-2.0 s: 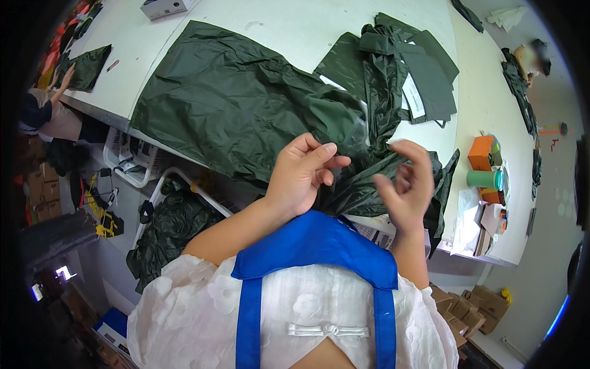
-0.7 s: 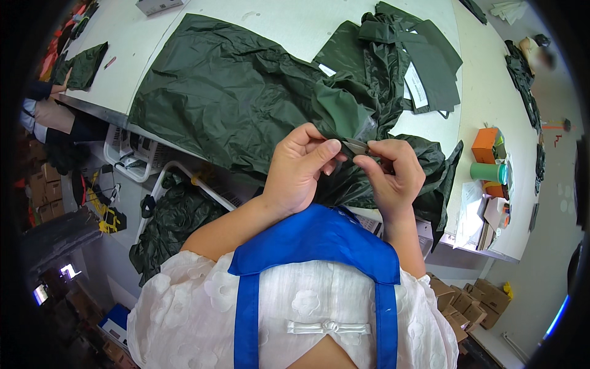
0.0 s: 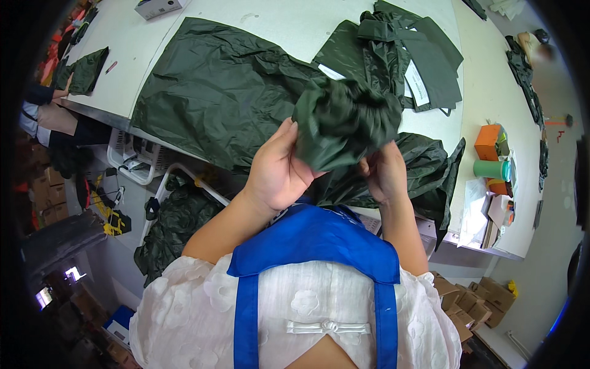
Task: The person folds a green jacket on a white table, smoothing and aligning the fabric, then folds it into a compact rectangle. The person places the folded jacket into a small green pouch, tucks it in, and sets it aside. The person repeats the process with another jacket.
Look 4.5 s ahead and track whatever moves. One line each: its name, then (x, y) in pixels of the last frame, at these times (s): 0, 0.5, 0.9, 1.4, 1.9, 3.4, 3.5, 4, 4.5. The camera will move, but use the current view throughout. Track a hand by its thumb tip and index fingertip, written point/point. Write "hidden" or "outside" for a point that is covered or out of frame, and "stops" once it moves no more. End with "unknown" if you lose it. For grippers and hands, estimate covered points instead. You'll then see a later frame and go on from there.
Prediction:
dark green jacket: (281, 115) (289, 122) (296, 120) (305, 122) (318, 108) (301, 105) stops
small thread snips: (384, 136) (385, 130) (351, 153) (384, 68) hidden (450, 172) (411, 172) (405, 170) (411, 178)
left hand: (290, 124)/(316, 112) (332, 202)/(351, 194) (298, 145)/(293, 109) (243, 96)/(242, 81) (306, 75)/(297, 67) (344, 152)/(353, 131) (345, 156)/(357, 135) stops
right hand: (385, 129)/(365, 130) (362, 145)/(373, 136) (322, 169)/(348, 162) (384, 47)/(377, 42) (389, 45)/(386, 45) (409, 166)/(424, 136) (375, 164)/(386, 142) (372, 158)/(381, 143) (374, 179)/(386, 161)

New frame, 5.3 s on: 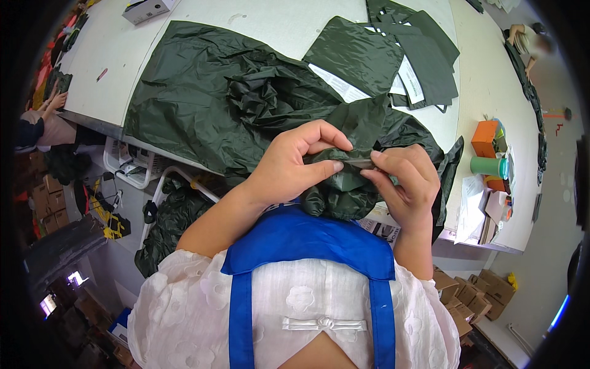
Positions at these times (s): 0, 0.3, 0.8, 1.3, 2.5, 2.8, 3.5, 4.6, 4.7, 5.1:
dark green jacket: (286, 118) (286, 117) (287, 117) (284, 109) (307, 119) (285, 121) (288, 110) (226, 87) (221, 87) (209, 89)
small thread snips: (371, 164) (376, 163) (372, 163) (388, 155) (494, 59) (442, 86) (304, 163) (278, 59) (267, 70) (234, 107)
left hand: (338, 168)/(345, 146) (339, 169)/(346, 148) (339, 168)/(345, 147) (334, 144)/(339, 121) (370, 59)/(372, 14) (271, 75)/(276, 63) (209, 149)/(202, 155) (251, 116)/(252, 103) (247, 109)/(244, 98) (250, 122)/(248, 109)
right hand: (366, 173)/(378, 158) (368, 173)/(381, 155) (365, 172)/(378, 156) (360, 162)/(378, 151) (492, 48)/(482, 40) (370, 125)/(364, 127) (309, 167)/(305, 155) (260, 71)/(264, 80) (251, 84)/(255, 89) (239, 119)/(214, 105)

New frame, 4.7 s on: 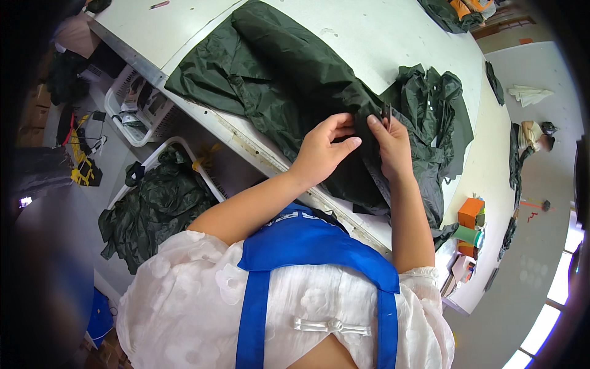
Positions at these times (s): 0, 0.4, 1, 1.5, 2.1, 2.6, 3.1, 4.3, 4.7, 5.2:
dark green jacket: (336, 101) (327, 97) (366, 102) (370, 99) (345, 73) (328, 96) (330, 99) (336, 99) (334, 100) (345, 99)
small thread snips: (386, 115) (354, 131) (498, 94) (470, 94) hidden hidden (335, 142) (375, 125) (341, 127) hidden
left hand: (356, 136)/(353, 124) (349, 146)/(350, 134) (296, 103)/(294, 83) (311, 63)/(316, 55) (354, 117)/(364, 108) (276, 139)/(293, 125) (295, 141)/(304, 119) (272, 127)/(278, 119) (247, 114)/(244, 100) (335, 106)/(337, 97)
right hand: (368, 117)/(364, 121) (353, 143)/(333, 116) (497, 87)/(494, 79) (459, 94)/(456, 89) (361, 121)/(356, 93) (338, 148)/(334, 133) (333, 160)/(333, 131) (346, 137)/(358, 117) (344, 128)/(344, 121) (354, 124)/(356, 124)

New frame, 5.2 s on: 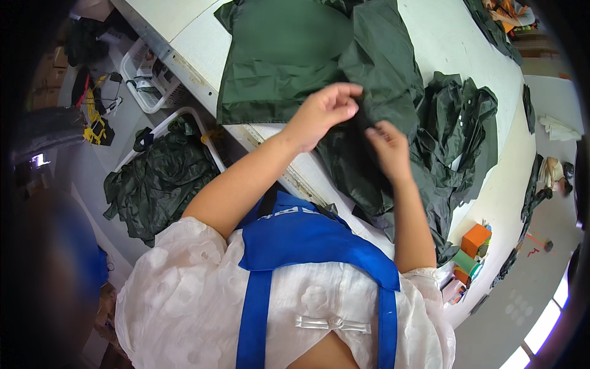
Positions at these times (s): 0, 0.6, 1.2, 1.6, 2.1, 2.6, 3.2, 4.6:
dark green jacket: (364, 101) (369, 91) (375, 111) (390, 120) (339, 110) (333, 111) (340, 117) (359, 116)
small thread snips: hidden hidden (480, 104) (552, 136) (342, 137) (335, 140) (366, 144) (391, 159)
left hand: (350, 110)/(355, 99) (381, 124)/(381, 104) (338, 119)/(348, 103) (268, 91)/(280, 88) (299, 150)/(293, 132) (303, 134)/(302, 130) (329, 149)/(327, 144) (357, 200)/(348, 177)
right hand: (371, 131)/(373, 131) (397, 131)/(394, 119) (467, 107)/(461, 103) (541, 129)/(538, 121) (341, 142)/(342, 131) (324, 149)/(327, 147) (353, 149)/(364, 149) (371, 162)/(374, 154)

